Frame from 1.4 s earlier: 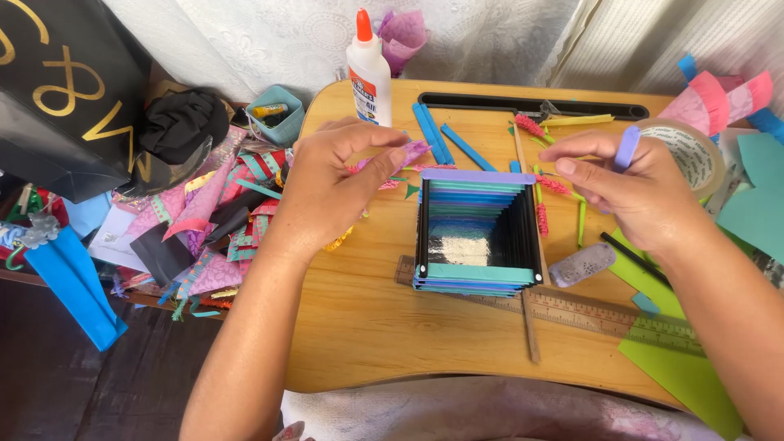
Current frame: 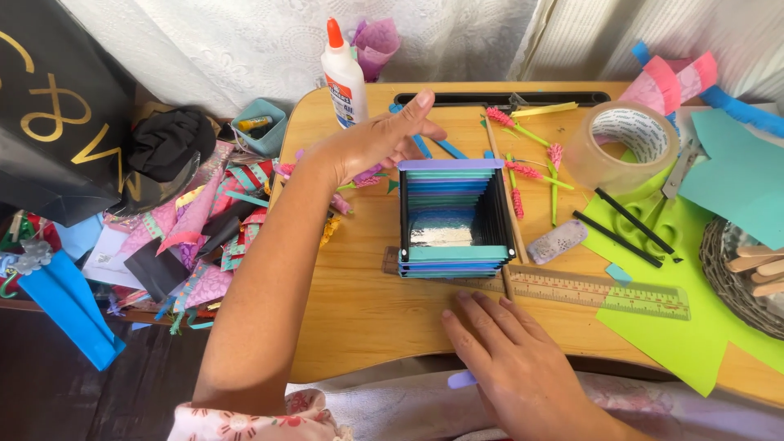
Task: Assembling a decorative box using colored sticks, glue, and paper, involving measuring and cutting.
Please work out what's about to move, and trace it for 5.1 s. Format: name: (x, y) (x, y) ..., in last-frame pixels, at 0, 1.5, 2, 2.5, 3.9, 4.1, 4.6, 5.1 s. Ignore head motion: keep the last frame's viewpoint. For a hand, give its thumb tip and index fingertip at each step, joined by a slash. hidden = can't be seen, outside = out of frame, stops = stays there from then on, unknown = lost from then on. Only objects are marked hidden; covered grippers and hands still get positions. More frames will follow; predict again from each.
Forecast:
purple craft stick: (466, 380) (506, 324) (512, 322) (524, 287) (546, 157) (546, 173) (516, 180) (513, 172)
long thin wooden stick: (507, 282) (507, 282) (524, 292) (534, 298) (532, 275) stops
left hand: (421, 97)/(443, 140) (394, 136)/(425, 176) (384, 150)/(412, 171) (375, 168)/(408, 171) (532, 148)/(535, 147) (517, 130)/(520, 101) (523, 107)/(511, 81) (494, 253)/(544, 63)
right hand: (466, 364)/(449, 311) (511, 326)/(490, 291) (517, 320)/(513, 307) (544, 292)/(523, 280) (531, 177)/(507, 166) (545, 163)/(523, 154) (526, 165)/(518, 154) (523, 160)/(516, 155)

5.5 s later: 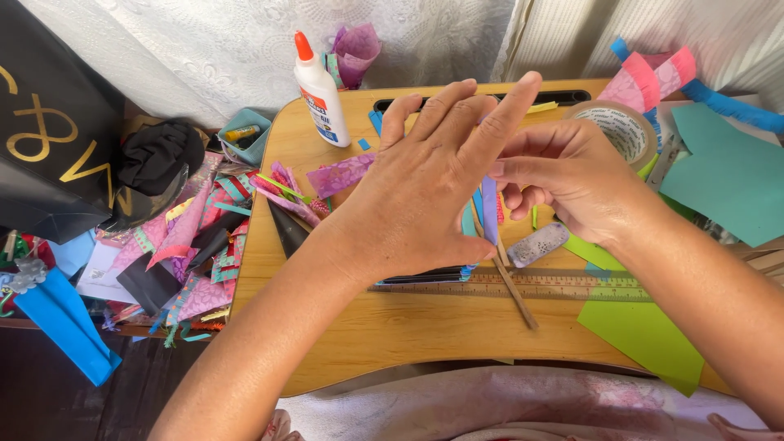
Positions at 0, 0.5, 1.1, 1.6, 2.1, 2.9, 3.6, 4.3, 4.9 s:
purple craft stick: (490, 190) (497, 176) (493, 179) (489, 182) (496, 193) (464, 203) (466, 209) stops
left hand: (473, 250)/(527, 84) (498, 264)/(496, 71) (473, 280)/(498, 90) (474, 277)/(494, 84) (478, 256)/(559, 104) (459, 268)/(480, 91) (464, 271)/(488, 100) (468, 274)/(495, 107) (472, 277)/(496, 112)
right hand: (497, 169)/(490, 162) (501, 179)/(496, 157) (496, 184)/(496, 160) (489, 188)/(490, 163) (491, 191)/(481, 181) (530, 141)/(493, 152) (530, 153)/(475, 169) stops

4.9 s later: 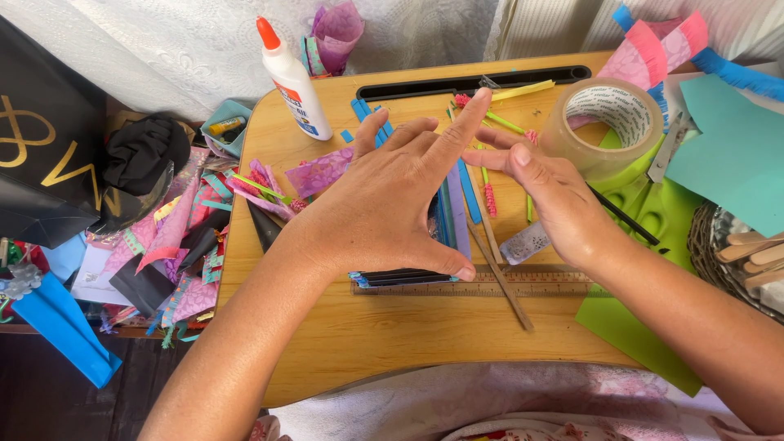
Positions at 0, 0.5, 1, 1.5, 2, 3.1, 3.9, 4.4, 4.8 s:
left hand: (461, 279)/(478, 98) (461, 278)/(476, 97) (463, 281)/(475, 98) (352, 163)/(319, 62) (282, 172)/(298, 123) (283, 176)/(302, 127) (280, 178)/(297, 126) (218, 237)/(253, 173) (243, 359)/(276, 268)
right hand: (519, 148)/(460, 162) (516, 153)/(462, 163) (514, 155)/(461, 164) (486, 201)/(468, 158) (480, 230)/(464, 174) (471, 232)/(450, 178) (481, 206)/(464, 161) (576, 163)/(507, 134) (605, 267)/(491, 214)

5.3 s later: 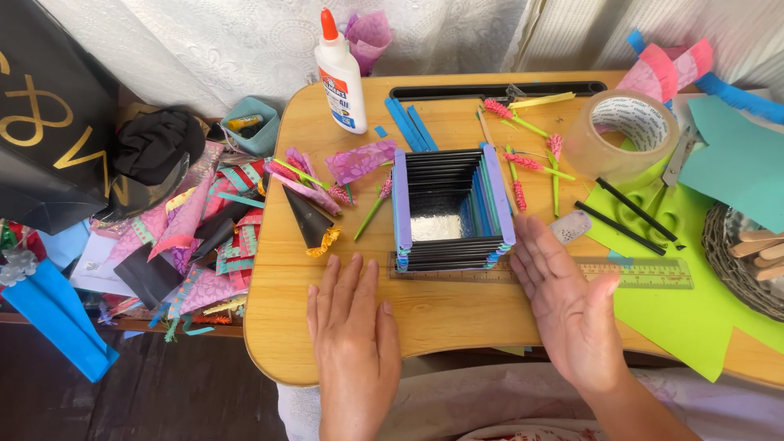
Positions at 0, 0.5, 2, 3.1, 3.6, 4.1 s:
left hand: (386, 311)/(376, 266) (394, 313)/(384, 269) (409, 315)/(397, 267) (411, 310)/(395, 268) (396, 319)/(379, 265) (377, 317)/(352, 259)
right hand: (615, 274)/(522, 221) (516, 317)/(522, 236) (499, 313)/(505, 249) (498, 318)/(504, 256) (623, 277)/(621, 226) (627, 94)/(596, 74)

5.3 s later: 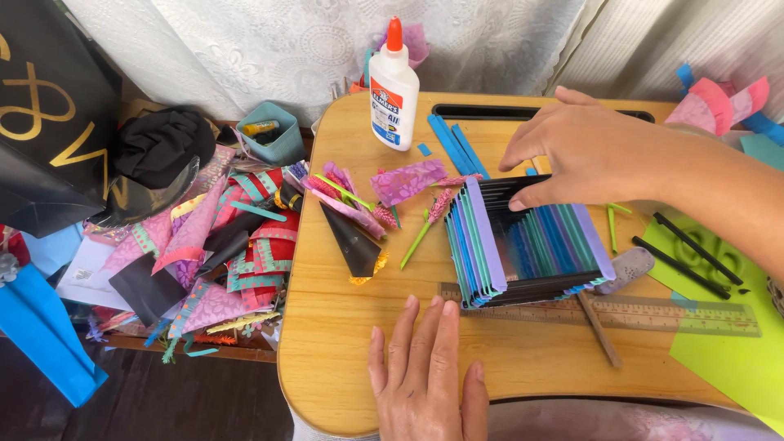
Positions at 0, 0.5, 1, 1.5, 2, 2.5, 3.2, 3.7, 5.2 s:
long thin wooden stick: (595, 323) (595, 323) (595, 323) (595, 323) (595, 323) (595, 323) (595, 323) (592, 330) (571, 336)
left hand: (478, 376)/(453, 308) (482, 375)/(463, 314) (481, 372)/(476, 338) (481, 369)/(474, 376) (483, 369)/(473, 373) (483, 370)/(473, 375) (475, 370)/(454, 318) (484, 366)/(450, 314) (492, 365)/(461, 311)
right hand: (522, 211)/(514, 174) (509, 216)/(514, 192) (502, 215)/(517, 195) (496, 206)/(522, 203) (495, 207)/(511, 201) (494, 212)/(519, 199) (777, 213)/(626, 205) (622, 384)/(581, 289) (615, 393)/(577, 277)

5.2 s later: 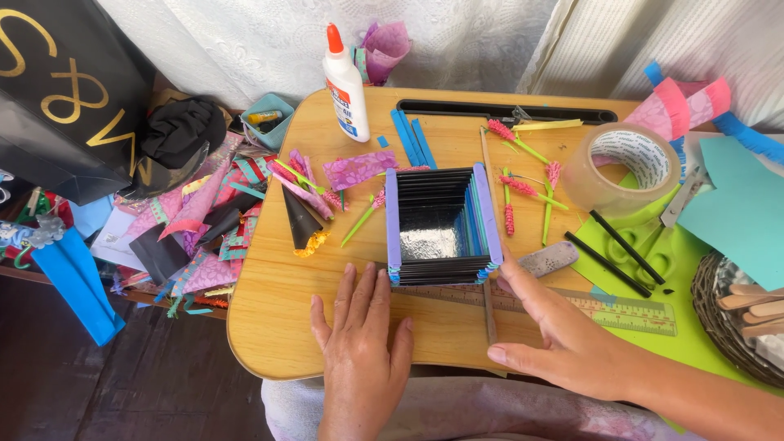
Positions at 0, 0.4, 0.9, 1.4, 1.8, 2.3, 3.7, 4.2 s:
long thin wooden stick: (489, 309) (491, 309) (507, 288) stops
left hand: (407, 327)/(384, 278) (404, 327)/(378, 274) (406, 322)/(372, 258) (371, 312)/(343, 264) (313, 211)/(324, 187) (312, 203)/(326, 185) (366, 237)/(377, 230) (365, 236)/(378, 227)
right hand: (497, 354)/(482, 252) (498, 351)/(487, 233) (497, 328)/(502, 209) (589, 246)/(530, 180) (495, 224)/(454, 232) (447, 215)/(447, 234) (454, 217)/(457, 230) (451, 217)/(457, 230)

